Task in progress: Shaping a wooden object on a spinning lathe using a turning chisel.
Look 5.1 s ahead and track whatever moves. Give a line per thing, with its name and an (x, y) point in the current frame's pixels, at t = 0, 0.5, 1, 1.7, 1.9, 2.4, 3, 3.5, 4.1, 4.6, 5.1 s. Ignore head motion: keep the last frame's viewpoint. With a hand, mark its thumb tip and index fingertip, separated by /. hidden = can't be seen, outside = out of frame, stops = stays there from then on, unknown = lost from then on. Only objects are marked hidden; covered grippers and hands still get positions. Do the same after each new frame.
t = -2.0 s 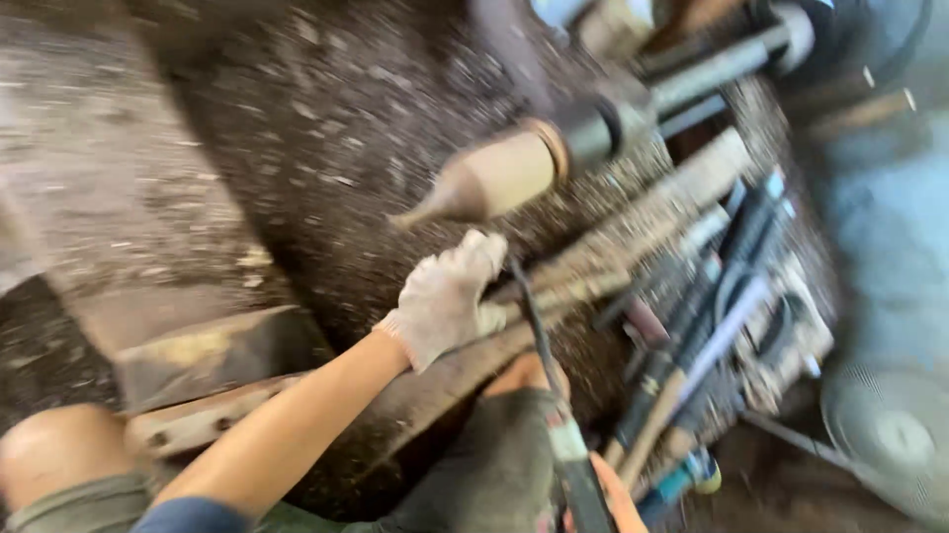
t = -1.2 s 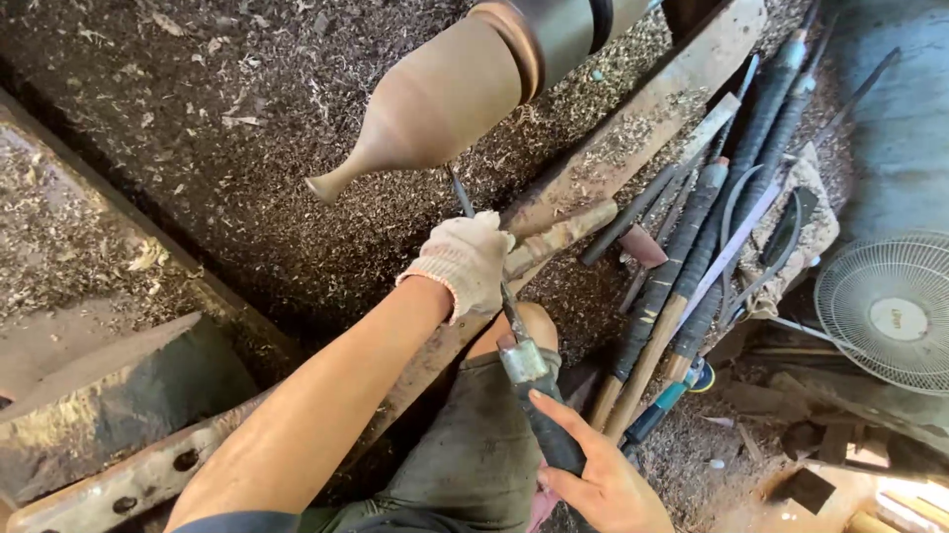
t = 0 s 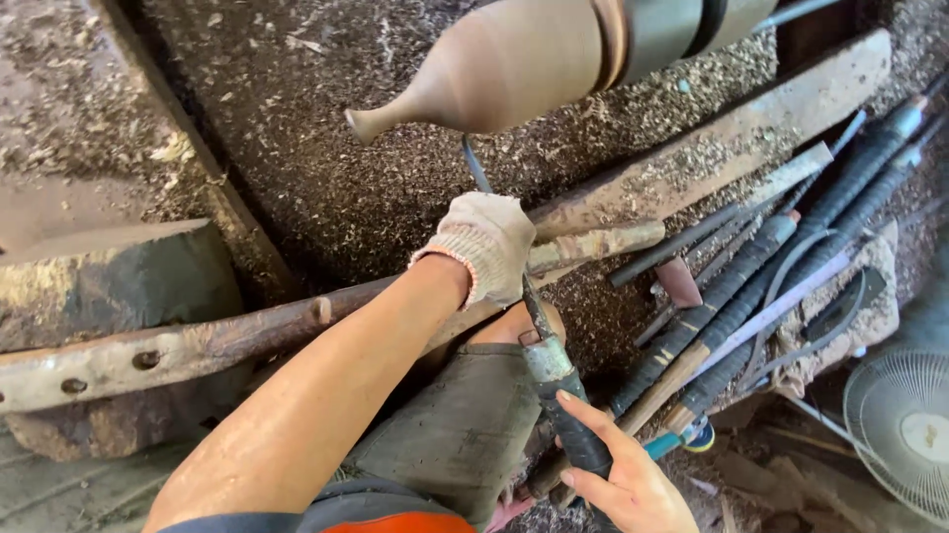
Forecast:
turning chisel with black wrapped handle: (546, 357) (531, 366) (521, 372) (548, 344) (554, 343) (541, 346) (516, 364) (502, 361) (718, 460) (629, 395) (612, 352)
wooden tool rest bar with holes and notches: (307, 315) (307, 315) (307, 315) (307, 315) (307, 315) (307, 315) (307, 315) (307, 315) (271, 295) (308, 231) (347, 260)
left hand: (503, 276)/(495, 260) (501, 281)/(500, 259) (494, 288)/(498, 264) (495, 275)/(488, 252) (500, 270)/(491, 249) (494, 274)/(485, 249) (496, 284)/(496, 259) (486, 287)/(496, 252) (405, 303)/(406, 260) (253, 280)/(257, 257) (554, 259)/(608, 193)
right hand: (568, 481)/(562, 401) (532, 492)/(537, 418) (514, 502)/(529, 423) (579, 464)/(566, 382) (587, 458)/(574, 379) (570, 468)/(559, 390) (508, 491)/(515, 417) (476, 482)/(498, 412) outside/(743, 499) (638, 512)/(658, 413) (635, 473)/(640, 355)

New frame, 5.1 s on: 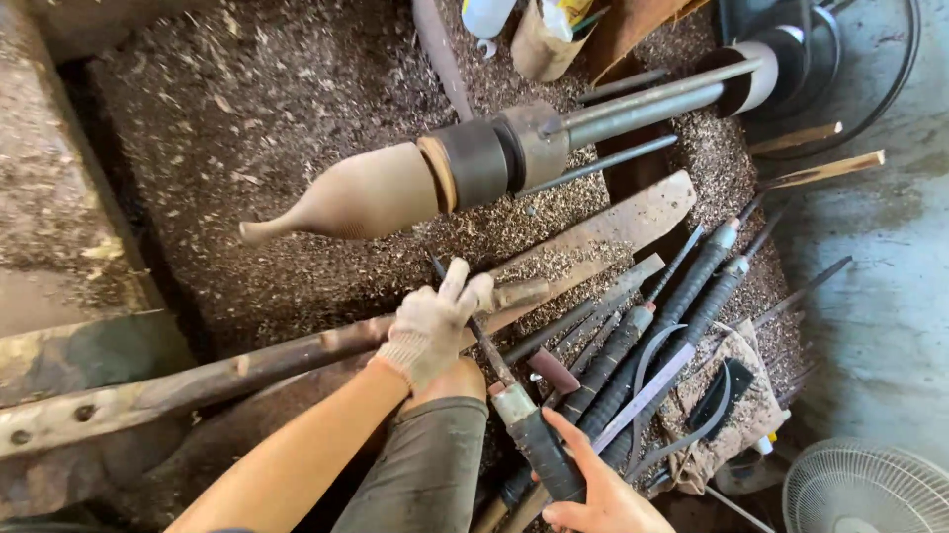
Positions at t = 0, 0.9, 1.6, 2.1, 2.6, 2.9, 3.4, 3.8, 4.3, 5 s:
turning chisel with black wrapped handle: (513, 403) (525, 372) (515, 381) (531, 366) (518, 372) (514, 377) (528, 364) (533, 359) (523, 371) (519, 362)
left hand: (457, 331)/(488, 275) (462, 283)/(466, 273) (479, 262)/(468, 262) (464, 275)/(464, 267) (467, 274)/(468, 265) (472, 274)/(471, 269) (459, 273)/(459, 270) (456, 276)/(449, 267) (470, 265)/(465, 271) (468, 288)/(476, 270)
right hand: (547, 512)/(541, 406) (576, 473)/(542, 408) (546, 486)/(529, 419) (587, 457)/(551, 401) (560, 474)/(538, 413) (549, 483)/(531, 420) (580, 453)/(549, 402) (590, 445)/(556, 398) (564, 472)/(542, 418) (559, 461)/(534, 411)

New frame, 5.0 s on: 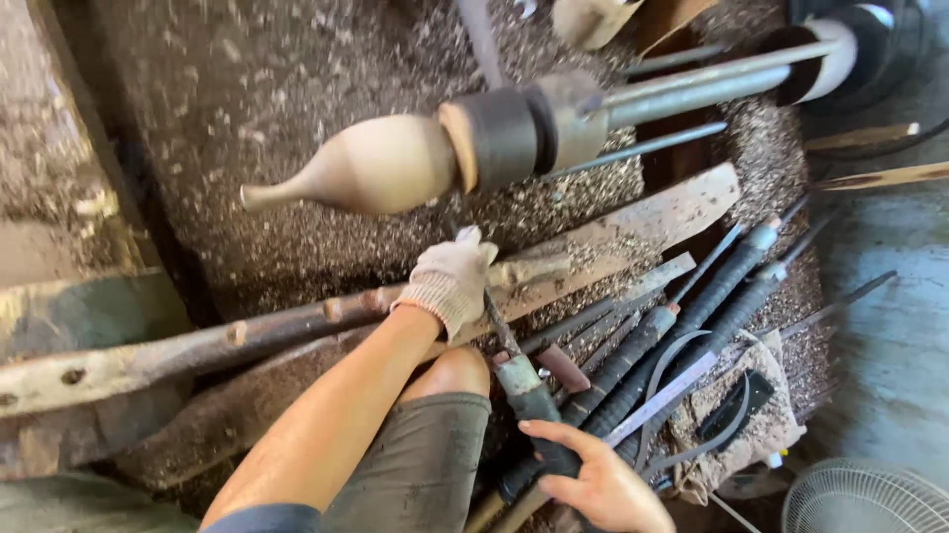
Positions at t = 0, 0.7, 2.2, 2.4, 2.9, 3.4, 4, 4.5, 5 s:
turning chisel with black wrapped handle: (516, 375) (509, 383) (520, 368) (518, 372) (514, 370) (551, 358) (544, 361) (536, 368) (549, 357)
left hand: (471, 287)/(482, 268) (466, 300)/(471, 276) (471, 295)/(471, 275) (469, 299)/(466, 276) (470, 289)/(502, 243) (489, 241)/(471, 240) (492, 247)/(489, 240) (494, 241)/(483, 241) (496, 237)/(483, 238)
right hand: (545, 488)/(526, 428) (533, 503)/(506, 442) (550, 478)/(525, 428) (545, 484)/(526, 435) (535, 487)/(524, 420) (608, 467)/(568, 390) (595, 472)/(566, 416) (576, 486)/(557, 428) (602, 467)/(566, 406)

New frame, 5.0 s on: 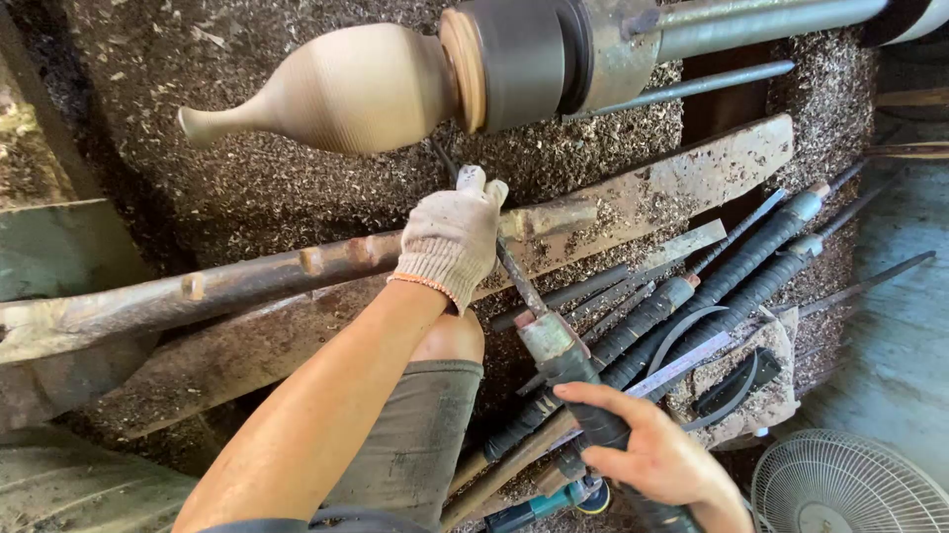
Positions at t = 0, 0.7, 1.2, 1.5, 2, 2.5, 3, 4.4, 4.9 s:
turning chisel with black wrapped handle: (546, 338) (548, 335) (538, 338) (532, 343) stops
left hand: (498, 195)/(484, 193) (474, 220)/(485, 201) (477, 215)/(487, 199) (476, 219)/(487, 204) (495, 204)/(490, 192) (497, 191)/(479, 193) (477, 216)/(487, 197) stops
right hand: (590, 459)/(558, 389) (599, 455)/(566, 391) (582, 455)/(557, 395) (567, 463)/(547, 400) (550, 467)/(538, 402) (570, 461)/(548, 399) stops

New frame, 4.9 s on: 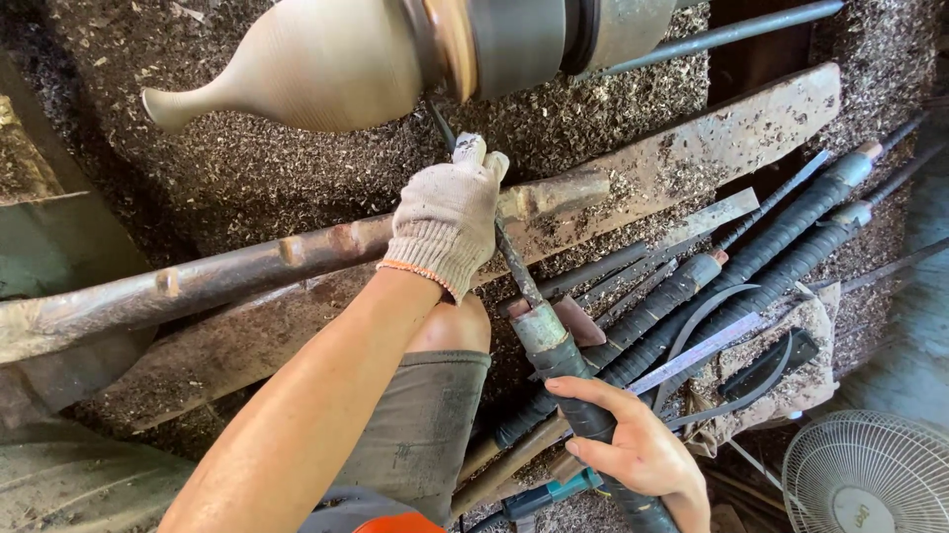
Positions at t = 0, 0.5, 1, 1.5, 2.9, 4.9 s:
left hand: (484, 194)/(493, 169) (508, 162)/(482, 165) (497, 167)/(475, 173) (475, 205)/(489, 172) (503, 169)/(480, 154) (426, 48)/outside
right hand: (575, 448)/(554, 388) (555, 456)/(539, 393) (582, 455)/(553, 389) (588, 454)/(556, 387) (556, 451)/(539, 389) unknown

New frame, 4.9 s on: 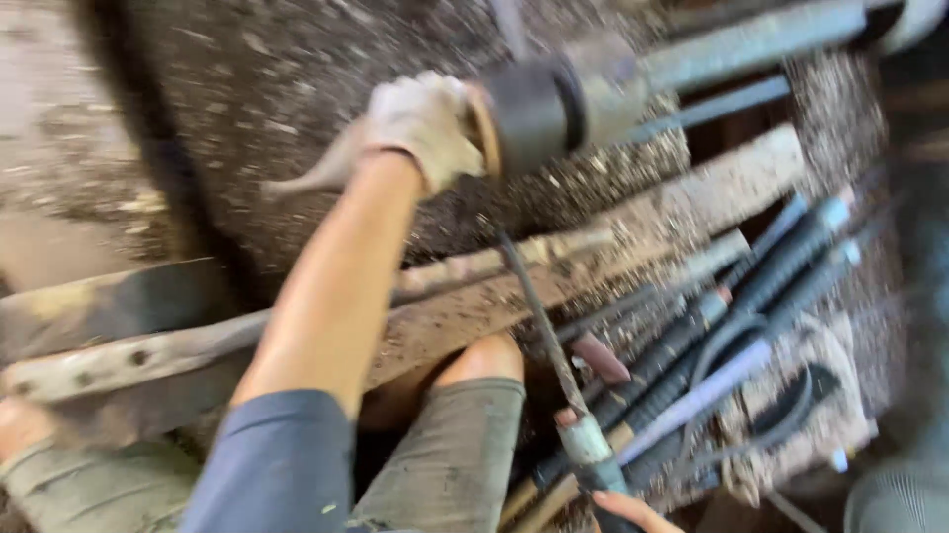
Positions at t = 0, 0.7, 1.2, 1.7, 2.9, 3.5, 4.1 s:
turning chisel with black wrapped handle: hidden hidden (555, 420) (562, 399) (558, 356) (549, 364) (568, 350)
wooden tool rest bar with holes and notches: (252, 329) (252, 329) (261, 315) (318, 324) stops
left hand: (469, 162)/(448, 128) (420, 214)/(402, 121) (263, 337)/(270, 268) (317, 349)/(337, 270) (492, 271)/(507, 239) (500, 257)/(512, 233) (495, 266)/(502, 239)

